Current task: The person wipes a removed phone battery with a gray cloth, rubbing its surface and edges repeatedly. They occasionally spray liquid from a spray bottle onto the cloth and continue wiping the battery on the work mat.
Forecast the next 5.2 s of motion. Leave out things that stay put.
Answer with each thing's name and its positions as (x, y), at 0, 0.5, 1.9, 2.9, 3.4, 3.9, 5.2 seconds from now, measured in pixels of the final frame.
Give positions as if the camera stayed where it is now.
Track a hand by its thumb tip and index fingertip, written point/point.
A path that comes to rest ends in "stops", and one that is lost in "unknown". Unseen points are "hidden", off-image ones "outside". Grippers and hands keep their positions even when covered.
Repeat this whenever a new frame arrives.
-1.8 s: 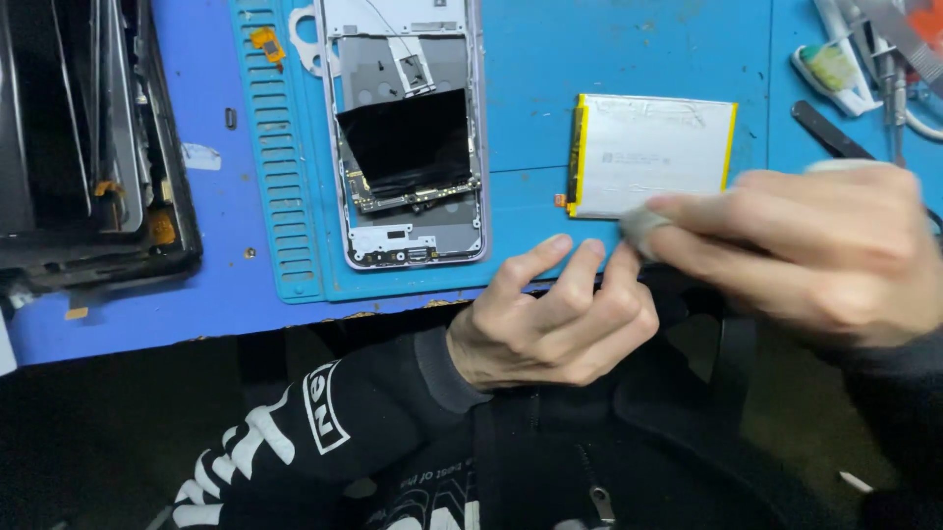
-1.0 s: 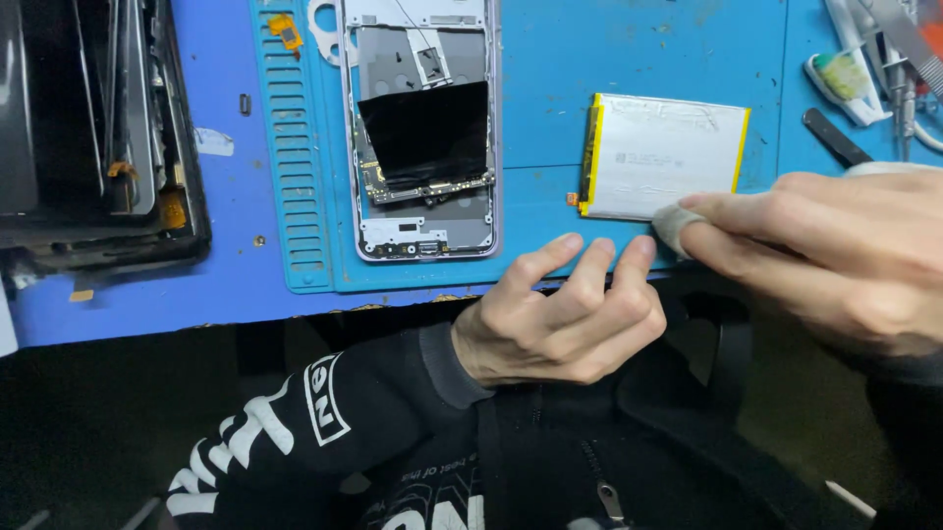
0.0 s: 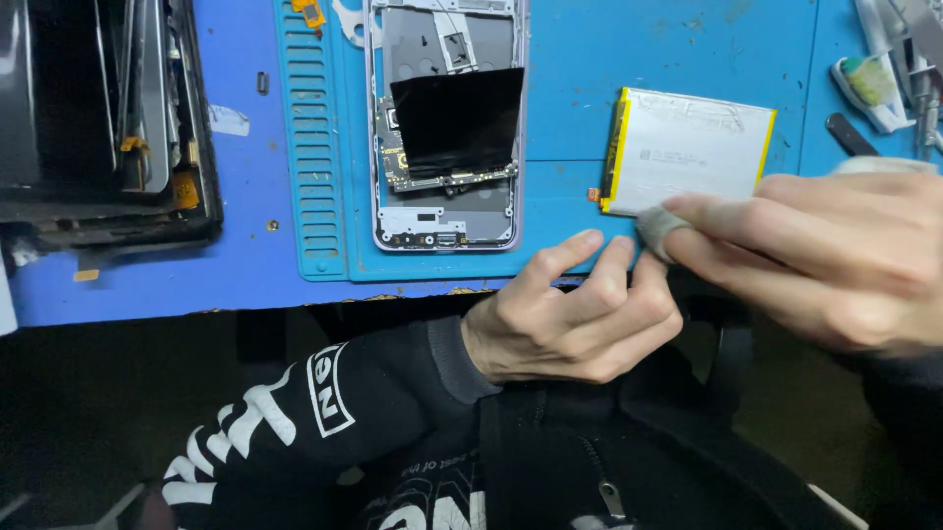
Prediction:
gray cloth: (657, 230) (628, 219) (692, 230) (728, 239) (725, 218) (813, 246) (562, 479)
left hand: (639, 291)/(640, 294) (636, 293)/(634, 295) (637, 287)/(634, 294) (626, 293)/(624, 300) (628, 295)/(627, 300) (633, 301)/(627, 312) (545, 490)/(550, 457)
right hand: (723, 252)/(676, 227) (717, 263)/(663, 218) (788, 267)/(730, 232) (823, 291)/(763, 241) (814, 264)/(767, 224) (863, 289)/(827, 252) unknown

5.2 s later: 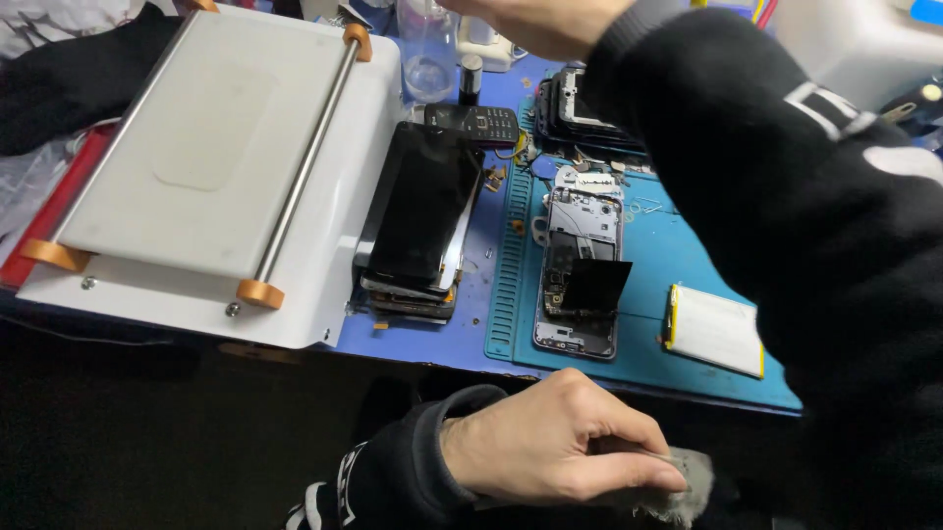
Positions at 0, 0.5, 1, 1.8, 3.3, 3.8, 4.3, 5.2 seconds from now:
gray cloth: (675, 486) (644, 446) (683, 423) (691, 377) (708, 428) (719, 414) (730, 448) (831, 479)
clear plastic spray bottle: (427, 53) (657, 249) (898, 454) (741, 480) hidden (434, 45) (434, 45) hidden
left hand: (669, 479)/(663, 485) (652, 419)/(654, 417) (659, 391)/(681, 388) (650, 369)/(680, 336) (676, 414)/(715, 397) (679, 403)/(718, 392) (705, 439)/(723, 434) (769, 482)/(777, 454)

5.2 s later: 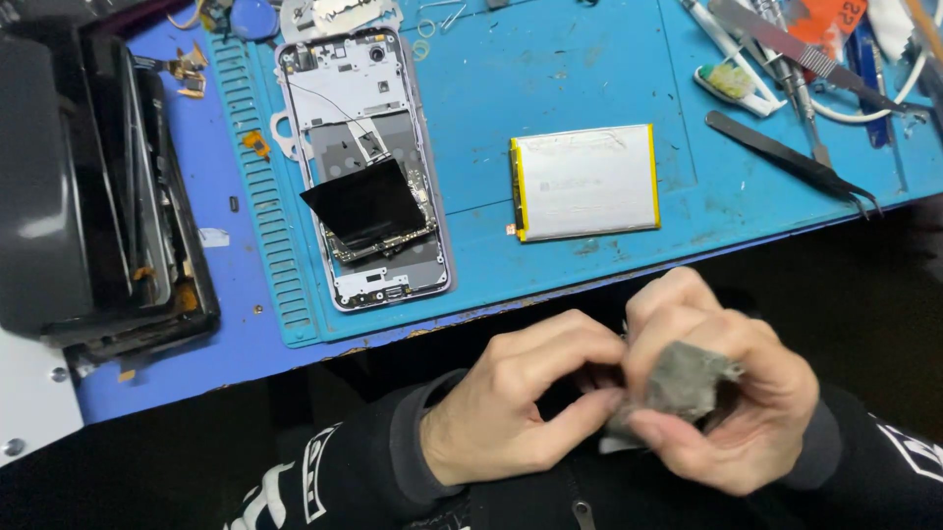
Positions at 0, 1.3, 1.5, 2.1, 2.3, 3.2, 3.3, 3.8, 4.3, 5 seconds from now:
gray cloth: (678, 386) (650, 249) (661, 250) (656, 249) (656, 251) (671, 243) (669, 247) (673, 245) (668, 253) (683, 238)
left hand: (613, 400)/(620, 367) (602, 319)/(612, 274) (595, 317)/(607, 273) (597, 318)/(607, 276) (602, 317)/(608, 278) (605, 319)/(614, 275) (605, 316)/(615, 275) (605, 314)/(612, 274) (606, 320)/(618, 278) (607, 319)/(620, 277)
right hand: (624, 423)/(644, 378) (709, 254)/(662, 232) (709, 252)/(671, 236) (706, 259)/(665, 242) (710, 259)/(664, 240) (716, 267)/(668, 229) (712, 264)/(669, 241) (715, 264)/(669, 237) (710, 254)/(672, 239) (729, 271)/(679, 241)

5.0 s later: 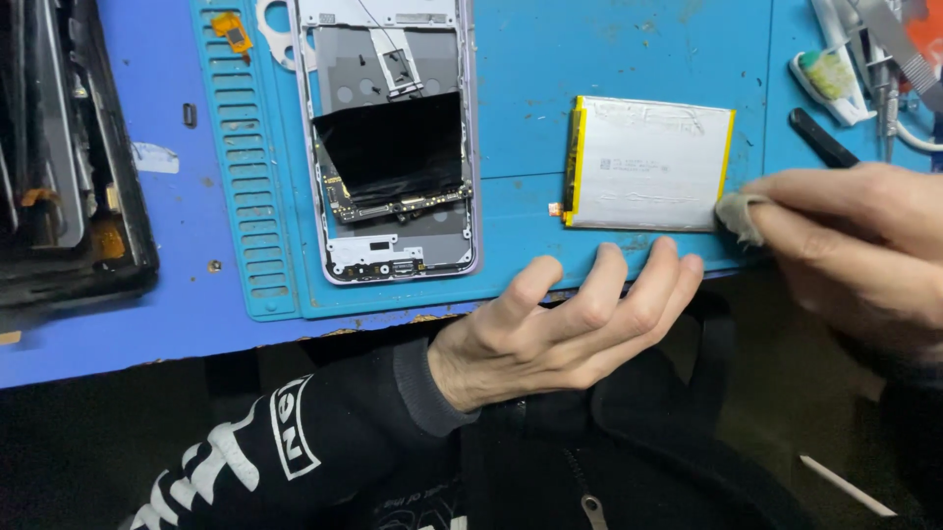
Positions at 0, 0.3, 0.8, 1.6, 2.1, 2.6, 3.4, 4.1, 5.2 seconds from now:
gray cloth: (738, 216) (709, 226) (733, 223) (717, 205) (719, 197) (724, 202) (710, 202) (715, 218) (748, 206)
right hand: (779, 262)/(738, 220) (784, 248)/(734, 212) (773, 249)/(733, 222) (768, 240)/(720, 206) (780, 233)/(728, 191) (787, 227)/(732, 195) (773, 205)/(720, 181) (775, 231)/(733, 212) (798, 262)/(788, 173)

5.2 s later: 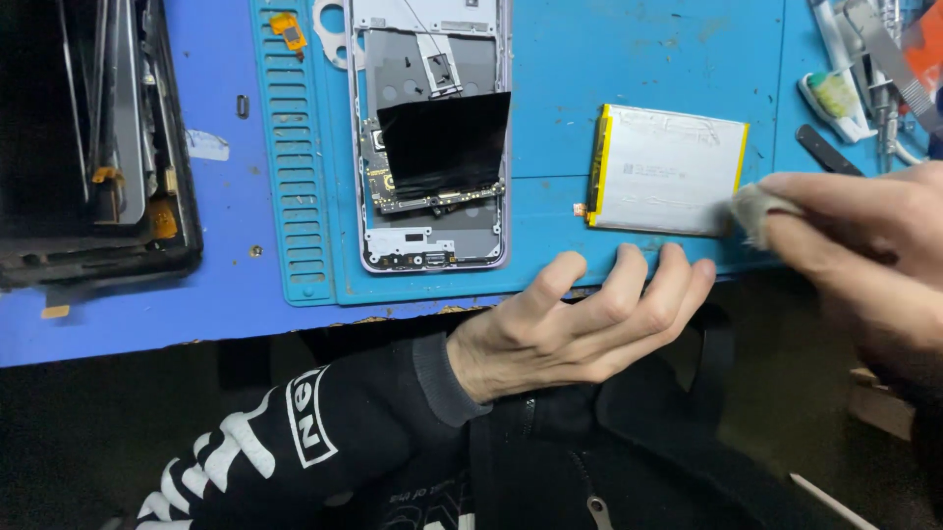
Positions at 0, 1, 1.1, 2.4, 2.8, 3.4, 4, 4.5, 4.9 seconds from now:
gray cloth: (756, 212) (701, 207) (719, 206) (677, 219) (671, 204) (626, 191) (650, 205) (640, 201) (623, 180)
left hand: (663, 299)/(704, 261) (650, 301)/(695, 262) (657, 296)/(697, 261) (647, 302)/(685, 265) (653, 301)/(682, 270) (645, 300)/(665, 274) (639, 303)/(669, 273) (639, 304)/(657, 275) (638, 303)/(657, 274)
right hand: (804, 265)/(794, 182) (796, 261)/(724, 198) (794, 257)/(723, 201) (767, 256)/(694, 207) (739, 225)/(682, 202) (719, 216)/(652, 189) (719, 217)/(668, 201) (721, 216)/(666, 193) (709, 204)/(650, 182)

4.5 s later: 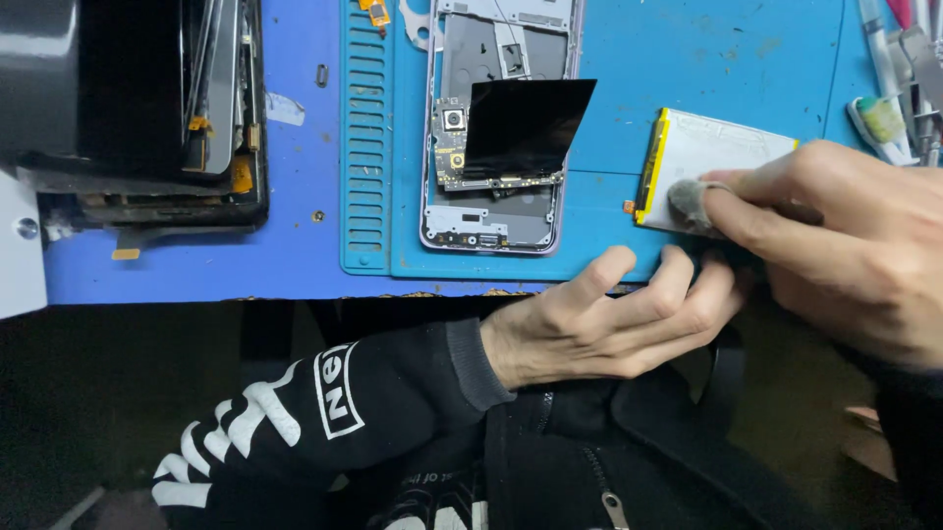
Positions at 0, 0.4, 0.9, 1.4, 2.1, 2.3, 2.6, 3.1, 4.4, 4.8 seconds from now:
gray cloth: (688, 202) (672, 181) (671, 181) (673, 188) (674, 195) (692, 202) (689, 183) (716, 210) (780, 414) (691, 413)
left hand: (681, 302)/(703, 274) (680, 301)/(701, 273) (680, 300)/(713, 272) (675, 300)/(717, 273) (678, 305)/(702, 278) (675, 304)/(703, 276) (678, 304)/(714, 274) (683, 307)/(720, 279) (760, 460)/(857, 401) (631, 523)/(602, 452)
right hand: (768, 222)/(717, 195) (756, 210)/(700, 184) (759, 208)/(703, 182) (757, 208)/(705, 185) (763, 223)/(701, 197) (772, 231)/(709, 198) (761, 206)/(716, 183) (782, 235)/(741, 202) (791, 422)/(798, 392) (751, 378)/(729, 309)

